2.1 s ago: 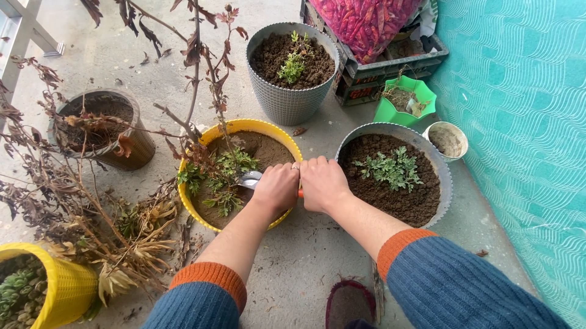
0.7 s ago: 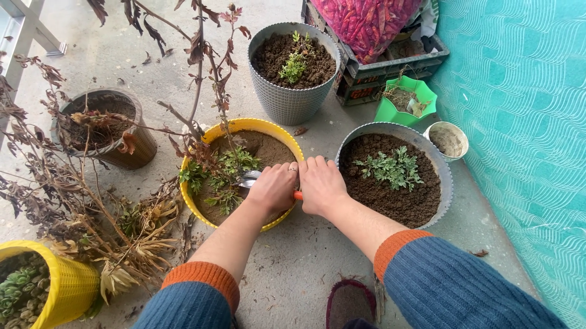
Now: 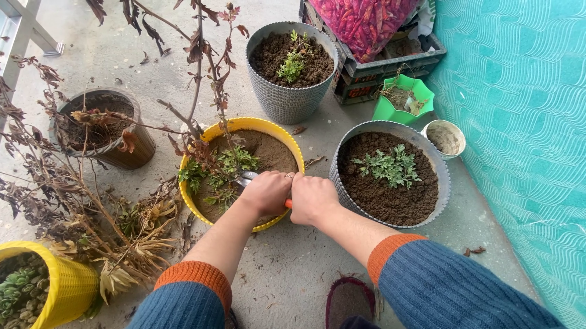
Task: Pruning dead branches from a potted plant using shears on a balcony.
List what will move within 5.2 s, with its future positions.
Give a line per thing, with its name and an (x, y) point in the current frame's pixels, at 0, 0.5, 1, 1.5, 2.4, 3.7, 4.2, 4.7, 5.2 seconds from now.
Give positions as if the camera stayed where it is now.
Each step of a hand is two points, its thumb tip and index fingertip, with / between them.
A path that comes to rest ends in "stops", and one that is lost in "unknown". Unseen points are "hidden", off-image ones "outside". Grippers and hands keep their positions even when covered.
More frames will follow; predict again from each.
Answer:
orange-handled pruning shears: (256, 183) (283, 198) (270, 188) (273, 184) (291, 180) (273, 178) (270, 183) stops
left hand: (287, 203)/(287, 189) (283, 207)/(285, 186) (245, 175)/(248, 186) (240, 175)/(240, 182) (241, 173)/(244, 182) (196, 211)/(193, 209) (210, 194)/(207, 197) (227, 197)/(224, 198) (228, 190)/(227, 192)
right hand: (302, 205)/(303, 189) (304, 204)/(303, 185) (308, 204)/(298, 170) (318, 199)/(306, 165) (332, 195)/(323, 165) (318, 184)/(304, 158) (311, 189)/(294, 166) (301, 190)/(296, 174) (297, 197)/(297, 185)

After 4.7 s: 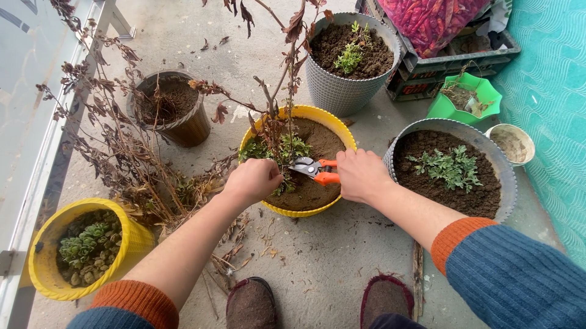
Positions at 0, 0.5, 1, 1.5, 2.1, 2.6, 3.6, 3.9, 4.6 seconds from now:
orange-handled pruning shears: (320, 170) (318, 173) (319, 173) (319, 175) (319, 186) (322, 173) (294, 164) (294, 171) (294, 177)
thick forked dead branch: (284, 75) (284, 75) (284, 75) (284, 75) (284, 75) (284, 75) (291, 76) (282, 76) (271, 69)
left hand: (279, 180)/(275, 181) (281, 173)/(279, 175) (284, 173)/(290, 167) (291, 164)/(293, 158) (283, 180)/(286, 180) (192, 180)/(194, 174) (276, 152)/(274, 154) stops
right hand: (351, 182)/(348, 165) (347, 187)/(347, 176) (349, 185)/(348, 175) (334, 193)/(343, 184) (349, 194)/(347, 177) (351, 188)/(352, 166) (310, 162)/(313, 161) (311, 168)/(315, 169) (310, 189)/(317, 178)

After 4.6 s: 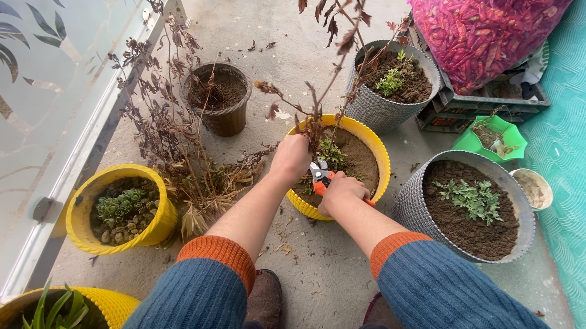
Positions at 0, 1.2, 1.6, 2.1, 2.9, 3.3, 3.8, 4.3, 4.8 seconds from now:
orange-handled pruning shears: (322, 181) (325, 177) (324, 177) (346, 170) (359, 177) (356, 177) (357, 178) (362, 171) (332, 119)
thick forked dead branch: (334, 78) (334, 74) (321, 61) (241, 50) (191, 66) (135, 56) (97, 59) (96, 60) (90, 14)
left hand: (309, 154)/(305, 154) (306, 153)/(302, 154) (303, 145)/(299, 146) (229, 157)/(228, 149) (177, 228)/(176, 222) (135, 202)/(129, 202) (90, 227)/(87, 222) (44, 210)/(26, 209) (11, 194)/(5, 180)
right hand: (336, 195)/(343, 186) (342, 195)/(347, 187) (337, 198)/(342, 191) (364, 195)/(368, 179) (383, 199)/(382, 181) (378, 199)/(378, 180) (377, 197)/(378, 178) (381, 190)/(383, 163) (349, 158)/(364, 127)

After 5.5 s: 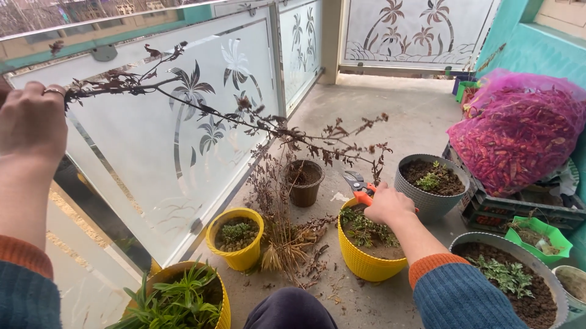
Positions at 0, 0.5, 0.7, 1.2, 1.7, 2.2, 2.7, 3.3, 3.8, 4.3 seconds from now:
orange-handled pruning shears: (362, 190) (372, 192) (372, 194) (371, 193) (369, 196) (361, 164) (400, 140) (391, 142) (381, 154) (431, 212)
thick forked dead branch: (197, 106) (182, 50) (174, 20) (245, 96) (270, 148) (270, 155) (270, 168) (270, 184) (272, 178) (272, 178)
slender dead branch with dried leaves: (374, 162) (374, 162) (374, 162) (374, 162) (374, 162) (379, 148) (406, 136) (402, 139) (391, 154) (391, 154)
right hand: (373, 210)/(384, 186) (383, 213)/(394, 187) (382, 213)/(395, 196) (381, 213)/(393, 189) (377, 214)/(388, 196) (372, 180)/(375, 160) (394, 164)/(407, 158) (386, 158)/(396, 148) (391, 175)/(392, 151) (455, 226)/(447, 211)

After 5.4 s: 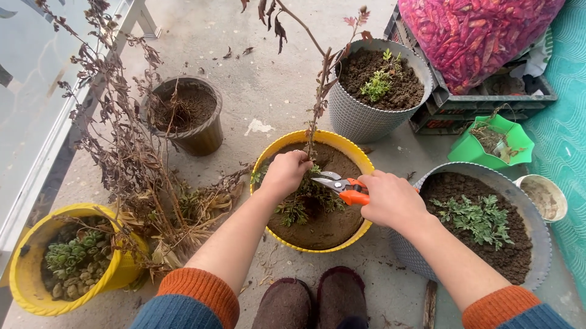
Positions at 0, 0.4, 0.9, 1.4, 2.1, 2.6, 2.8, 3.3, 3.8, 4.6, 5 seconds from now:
orange-handled pruning shears: (348, 189) (339, 184) (346, 175) (335, 184) (330, 180) stops
slender dead branch with dried leaves: (326, 59) (295, 48) (274, 55) (268, 57) stops
left hand: (310, 164)/(308, 166) (306, 159)/(304, 161) (302, 157)/(301, 161) stops
right hand: (377, 210)/(361, 184) (365, 203)/(355, 185) (371, 200)/(358, 181) (358, 202)/(350, 192) (351, 195)/(353, 189) (355, 199)/(354, 189) (349, 198)/(350, 192) stops

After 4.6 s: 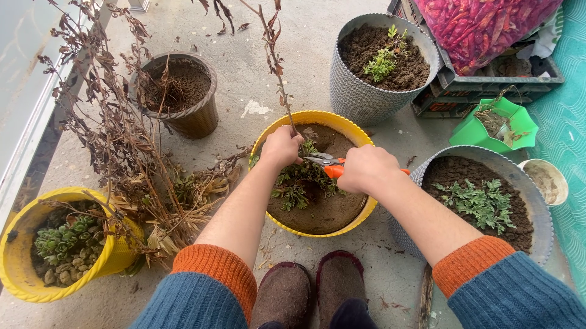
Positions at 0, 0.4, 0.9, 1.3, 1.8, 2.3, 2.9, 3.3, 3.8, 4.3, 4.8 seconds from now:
orange-handled pruning shears: (332, 165) (331, 165) (330, 166) (336, 168) (337, 161) (333, 167) (324, 165) (326, 161) (326, 166) (336, 159) (358, 181)
slender dead branch with dried leaves: (266, 29) (265, 29) (266, 31) (266, 32) (266, 30) (269, 28) (279, 27) (279, 28) (290, 23) (232, 0) (51, 104)
left hand: (300, 138)/(300, 143) (299, 138)/(300, 143) (300, 137)/(300, 143) (300, 138)/(300, 143) (300, 138)/(299, 142) (301, 139)/(300, 142) (302, 139)/(302, 142) (302, 138)/(302, 142) (303, 138)/(302, 143) (275, 129)/(278, 133) (208, 238)/(208, 248)
right hand: (349, 182)/(354, 173) (348, 182)/(353, 173) (348, 182)/(353, 174) (355, 185)/(358, 174) (359, 181)/(359, 167) (354, 184)/(356, 176) (340, 180)/(344, 173) (344, 170)/(347, 162) (342, 164)/(344, 170) (354, 175)/(358, 168) (378, 196)/(381, 194)

